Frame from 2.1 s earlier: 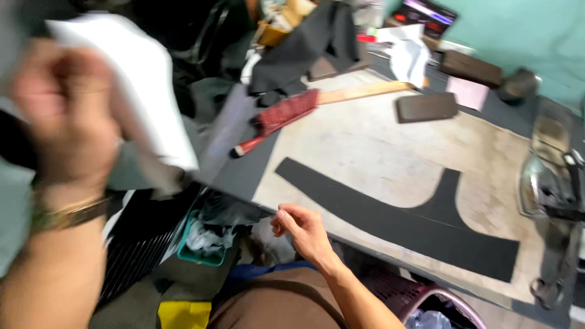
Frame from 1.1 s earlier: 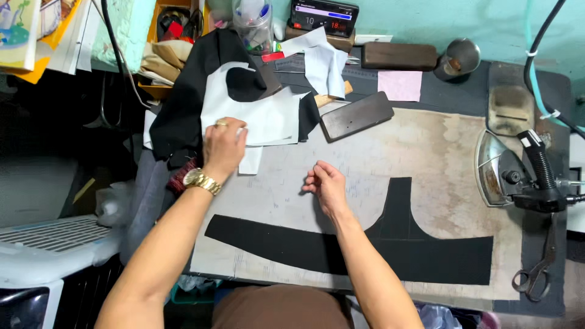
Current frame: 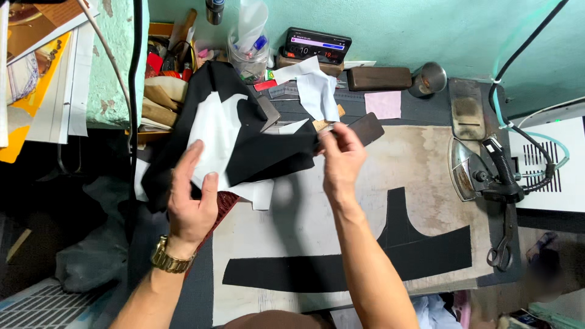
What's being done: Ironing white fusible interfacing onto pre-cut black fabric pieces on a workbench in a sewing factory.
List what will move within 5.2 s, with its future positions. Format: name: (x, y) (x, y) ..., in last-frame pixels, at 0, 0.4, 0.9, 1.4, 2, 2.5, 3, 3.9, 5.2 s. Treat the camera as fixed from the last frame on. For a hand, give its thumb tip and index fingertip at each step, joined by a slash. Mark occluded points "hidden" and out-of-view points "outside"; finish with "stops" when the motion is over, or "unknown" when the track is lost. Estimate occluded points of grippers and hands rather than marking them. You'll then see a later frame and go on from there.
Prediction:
long T-shaped white interfacing piece: (256, 194) (256, 194) (256, 194) (256, 194) (256, 194) (256, 194) (256, 194) (256, 194) (270, 163)
bunch of white interfacing pieces: (216, 137) (232, 142) (232, 142) (232, 142) (232, 142) (232, 142) (231, 138) (257, 67) (356, 151)
loose black fabric piece: (272, 153) (296, 152) (296, 152) (296, 152) (296, 152) (296, 152) (297, 150) (315, 173) (315, 173)
left hand: (212, 174)/(196, 150) (258, 229)/(232, 196) (314, 294)/(309, 283) outside (331, 328)/outside (278, 227)/(283, 217) (254, 179)/(255, 169) (267, 44)/(228, 101) (273, 108)/(269, 98)
right hand: (322, 133)/(331, 125) (329, 208)/(334, 198) (336, 302)/(332, 300) (361, 325)/outside (371, 288)/(376, 293) (365, 174)/(363, 170) (333, 154)/(332, 152) (276, 153)/(290, 163) (274, 174)/(286, 138)

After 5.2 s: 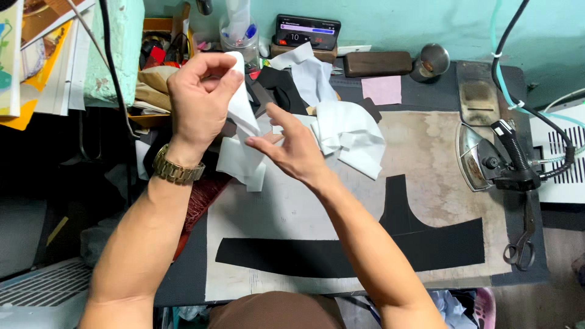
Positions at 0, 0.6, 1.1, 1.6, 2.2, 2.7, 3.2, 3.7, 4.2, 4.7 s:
long T-shaped white interfacing piece: (243, 128) (338, 97) (380, 168) (409, 230) (393, 248) (388, 247) (400, 244) stops
left hand: (240, 72)/(236, 62) (246, 135)/(257, 122) (217, 149)/(229, 137) (247, 244)/(249, 228) (230, 260)/(225, 251) (237, 256)/(229, 251) (402, 221)/(407, 218) (414, 233)/(423, 219) (451, 260)/(466, 239) (476, 270)/(483, 251)
right hand: (250, 141)/(266, 109) (407, 69)/(390, 80) (514, 190)/(523, 192) (498, 256)/(491, 239) (474, 256)/(483, 250) (478, 249)/(485, 245) (478, 249)/(487, 243) (475, 248)/(480, 241) (521, 248)/(525, 241) (506, 258)/(505, 252)

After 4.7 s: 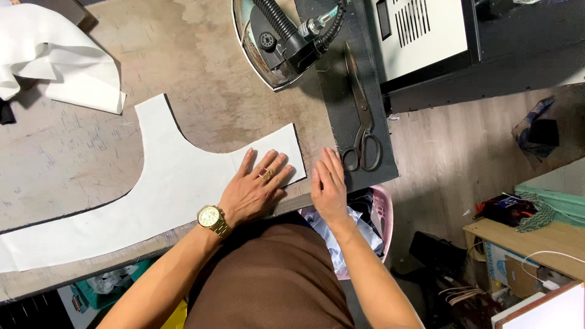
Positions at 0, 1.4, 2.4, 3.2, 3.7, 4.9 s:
left hand: (283, 192)/(291, 167) (270, 187)/(278, 162) (279, 187)/(289, 162) (259, 190)/(268, 165) (268, 193)/(275, 170) (268, 189)/(275, 167)
right hand: (314, 169)/(314, 161) (292, 153)/(286, 143) (316, 155)/(315, 146) (346, 141)/(345, 133) (300, 170)/(294, 161) (303, 137)/(311, 121)

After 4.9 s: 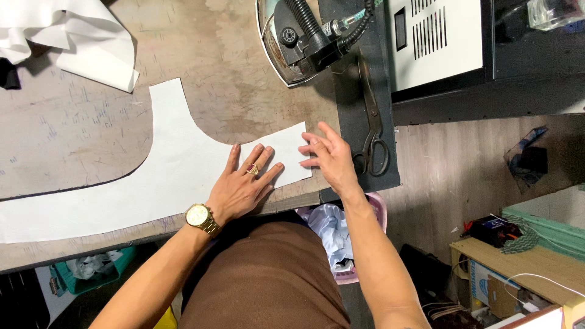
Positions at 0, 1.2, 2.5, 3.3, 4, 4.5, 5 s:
long T-shaped white interfacing piece: (181, 176) (183, 175) (197, 175) (187, 183) (183, 181) (179, 179) (184, 169)
left hand: (272, 187)/(281, 165) (273, 187)/(284, 168) (207, 173)/(200, 145) (154, 205)/(148, 194) (115, 193)/(114, 193) (165, 187)/(170, 185) (226, 190)/(231, 194)
right hand: (312, 138)/(322, 124) (323, 149)/(329, 139) (314, 147)/(324, 136) (315, 148)/(326, 137) (313, 148)/(324, 138) (315, 146)/(325, 136) (319, 143)/(327, 135)

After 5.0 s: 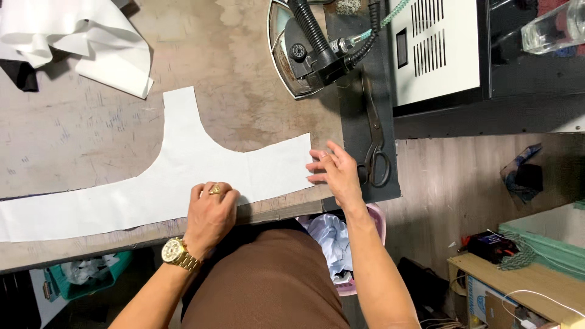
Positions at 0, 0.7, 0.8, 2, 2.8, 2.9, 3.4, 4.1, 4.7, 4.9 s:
left hand: (230, 196)/(235, 199) (255, 198)/(262, 191) (254, 196)/(262, 190) (249, 190)/(258, 181) (278, 189)/(285, 178) (280, 190)/(286, 180) (272, 191)/(280, 179) (213, 193)/(219, 185) (174, 190)/(174, 181) (172, 185)/(173, 177)
right hand: (322, 152)/(329, 145) (319, 144)/(322, 138) (323, 144)/(326, 139) (320, 159)/(322, 153) (315, 157)/(319, 151) (317, 156)/(321, 151) (323, 154)/(326, 149) (317, 158)/(321, 151) (318, 157)/(324, 151) (320, 158)/(326, 150)

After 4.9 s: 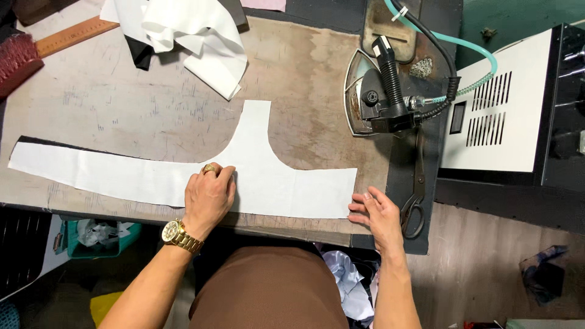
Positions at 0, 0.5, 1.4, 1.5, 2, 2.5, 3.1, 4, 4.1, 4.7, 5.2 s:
steam iron with black handle: (379, 93) (379, 93) (395, 130) (390, 158) (370, 203) (370, 176) (375, 162) (350, 247) (353, 252) (327, 194) (326, 196)
left hand: (230, 179)/(233, 172) (227, 183)/(230, 171) (230, 191)/(226, 176) (229, 191)/(227, 176) (231, 194)/(232, 180) (234, 192)/(231, 177) (232, 190)/(228, 176) (228, 190)/(224, 176) (226, 190)/(221, 177) stops
right hand: (366, 194)/(370, 189) (396, 174)/(403, 167) (399, 94)/(400, 109) (401, 122)/(401, 142) (367, 175)/(377, 184) (367, 168)/(385, 169) (373, 155)/(382, 155) (342, 272)/(354, 257) (346, 258)/(356, 250) (312, 199)/(335, 195) (315, 212)/(333, 202)

